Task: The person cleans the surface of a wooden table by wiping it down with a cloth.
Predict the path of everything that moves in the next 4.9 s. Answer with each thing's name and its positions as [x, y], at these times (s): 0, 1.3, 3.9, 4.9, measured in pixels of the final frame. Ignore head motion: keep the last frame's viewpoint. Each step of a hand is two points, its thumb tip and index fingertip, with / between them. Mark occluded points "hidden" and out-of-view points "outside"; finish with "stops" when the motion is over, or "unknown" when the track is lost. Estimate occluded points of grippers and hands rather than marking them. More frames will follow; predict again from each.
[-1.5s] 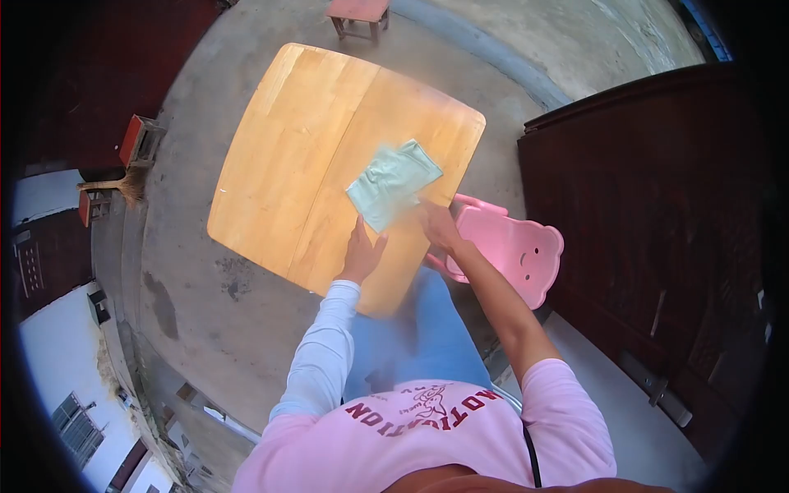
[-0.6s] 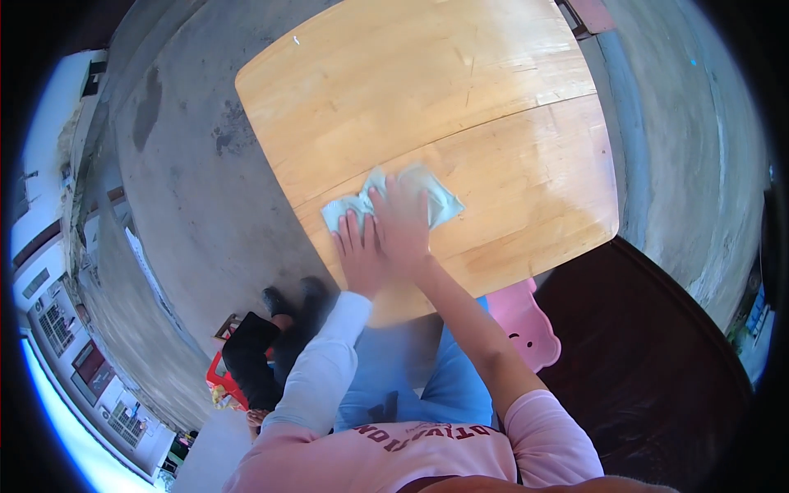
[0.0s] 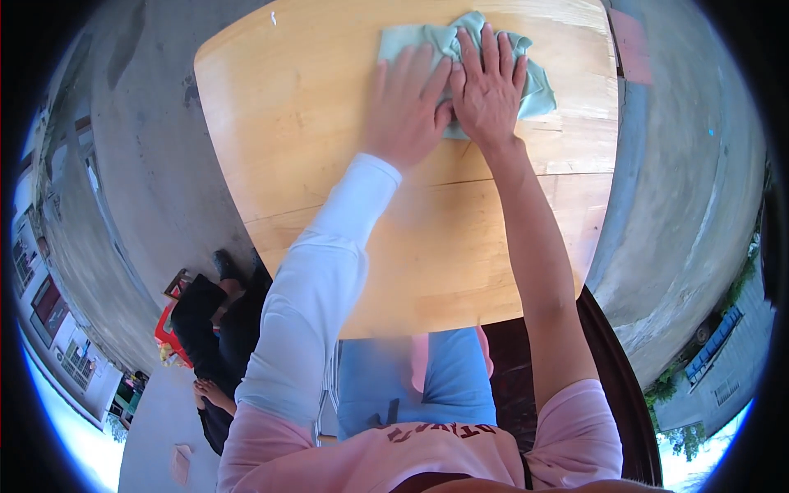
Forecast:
light green cloth: [466, 74] [468, 246] [294, 160] [346, 152]
left hand: [448, 101]/[445, 61] [448, 291]/[454, 270] [261, 149]/[241, 125] [324, 135]/[304, 104]
right hand: [456, 64]/[460, 31] [472, 256]/[484, 218] [268, 157]/[257, 134] [331, 150]/[326, 109]

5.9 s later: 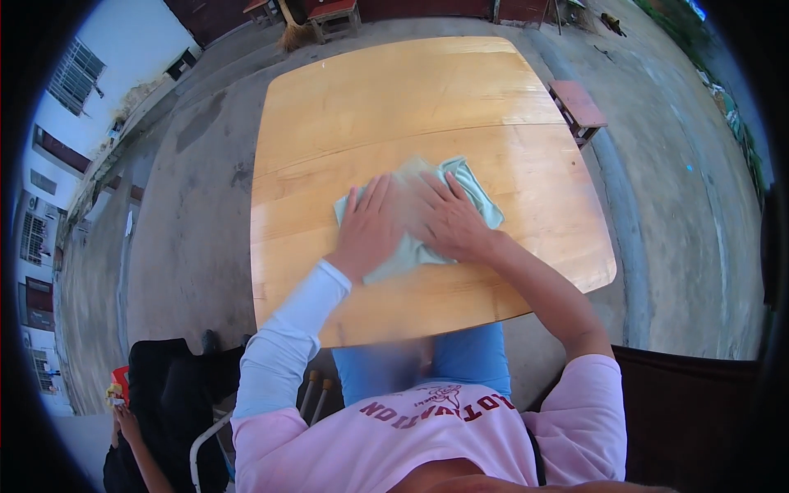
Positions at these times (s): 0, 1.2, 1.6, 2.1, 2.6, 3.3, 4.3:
light green cloth: [417, 218] [466, 179] [460, 155] [489, 271] [516, 137] [561, 251] [356, 257]
left hand: [399, 218]/[392, 182] [456, 180]/[454, 146] [450, 150]/[448, 125] [480, 276]/[490, 237] [520, 135]/[521, 111] [555, 249]/[568, 226] [338, 260]/[326, 230]
right hand: [413, 224]/[405, 188] [472, 193]/[464, 160] [463, 168]/[461, 132] [495, 285]/[502, 248] [527, 140]/[525, 116] [557, 265]/[574, 238] [353, 266]/[339, 234]

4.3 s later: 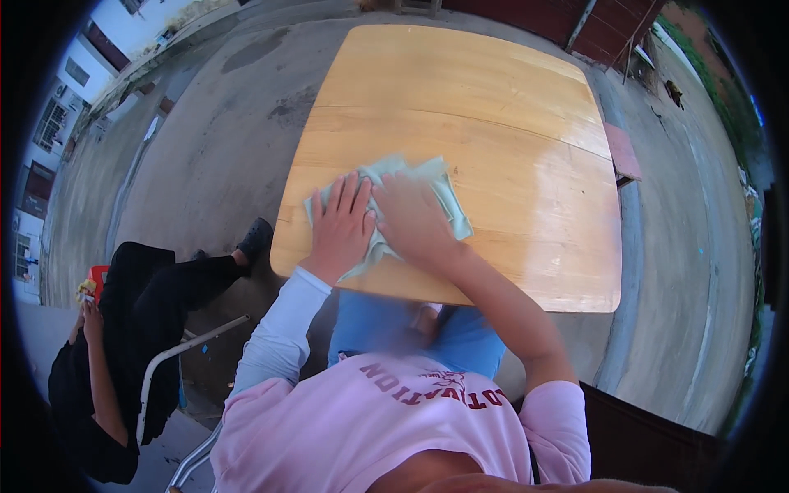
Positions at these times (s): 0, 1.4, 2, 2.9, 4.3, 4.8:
light green cloth: [387, 214] [328, 178] [470, 150] [421, 168] [435, 130] [497, 229]
left hand: [367, 213]/[365, 180] [305, 189]/[295, 163] [460, 147]/[462, 121] [407, 164]/[412, 135] [457, 146]/[454, 118] [511, 265]/[528, 234]
right hand: [381, 222]/[379, 187] [308, 189]/[303, 162] [472, 159]/[469, 131] [417, 162]/[422, 140] [657, 486]/[629, 480] outside

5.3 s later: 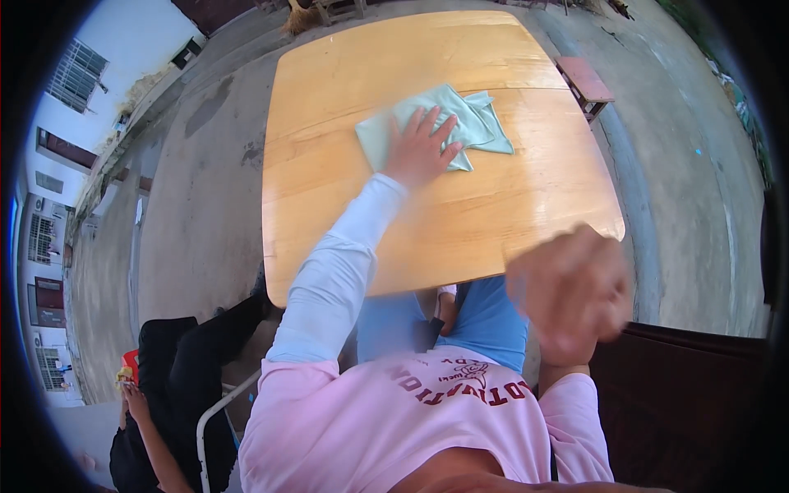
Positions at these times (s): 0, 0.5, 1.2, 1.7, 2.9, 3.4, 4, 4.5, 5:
light green cloth: [432, 129] [468, 123] [470, 184] [499, 112] [333, 179] [322, 161] [343, 257] [332, 163] [360, 203]
left hand: [459, 148]/[453, 118] [476, 146]/[479, 118] [450, 185]/[449, 147] [487, 107]/[482, 85] [309, 185]/[303, 160] [298, 171]/[287, 150] [322, 284]/[299, 257] [309, 162]/[300, 140] [331, 207]/[320, 178]
right hand: [583, 325]/[570, 335] [457, 143]/[459, 112] [465, 185]/[459, 156] [491, 103]/[491, 86] [317, 184]/[312, 160] [313, 180]/[301, 154] [340, 286]/[321, 257] [320, 165]/[318, 146] [350, 216]/[341, 186]

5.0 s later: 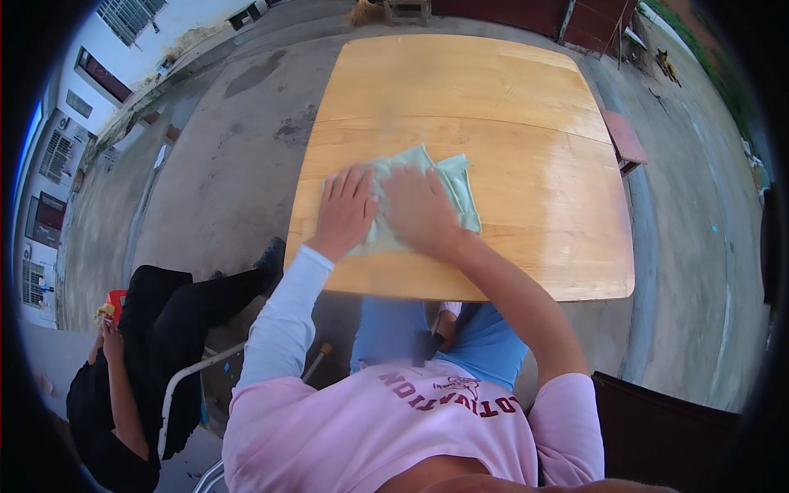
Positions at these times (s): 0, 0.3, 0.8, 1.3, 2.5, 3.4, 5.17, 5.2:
light green cloth: [402, 202] [427, 264] [439, 167] [452, 163] [506, 142] [534, 208] [524, 231] [528, 225]
left hand: [372, 198]/[369, 167] [391, 279]/[384, 243] [419, 167]/[420, 137] [432, 164]/[433, 136] [491, 137]/[495, 112] [521, 214]/[532, 180] [509, 236]/[522, 203] [514, 227]/[525, 195]
right hand: [389, 212]/[388, 180] [411, 289]/[408, 247] [431, 170]/[431, 141] [445, 172]/[448, 142] [497, 148]/[503, 120] [534, 209]/[540, 178] [518, 235]/[532, 204] [522, 226]/[535, 196]

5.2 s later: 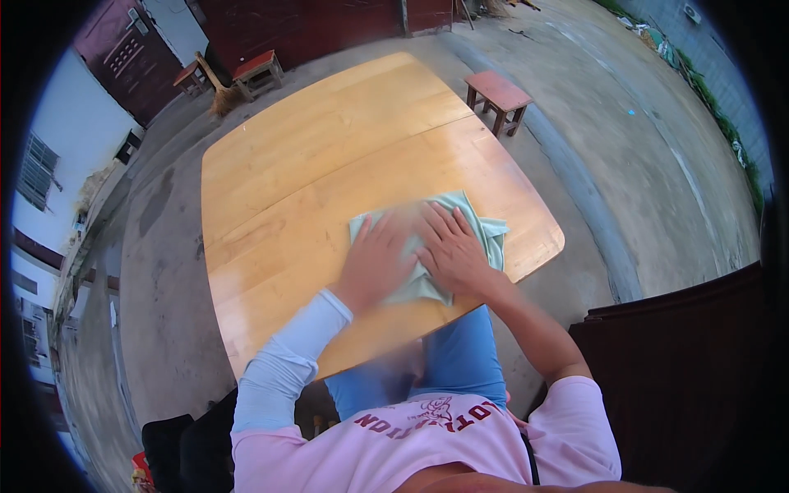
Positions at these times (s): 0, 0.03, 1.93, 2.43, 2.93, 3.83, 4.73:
light green cloth: [427, 246] [428, 239] [410, 268] [423, 267] [405, 241] [397, 275] [332, 193]
left hand: [414, 259]/[411, 222] [415, 249]/[411, 213] [390, 281]/[383, 241] [403, 281]/[398, 243] [389, 249]/[387, 213] [381, 290]/[370, 253] [318, 196]/[310, 175]

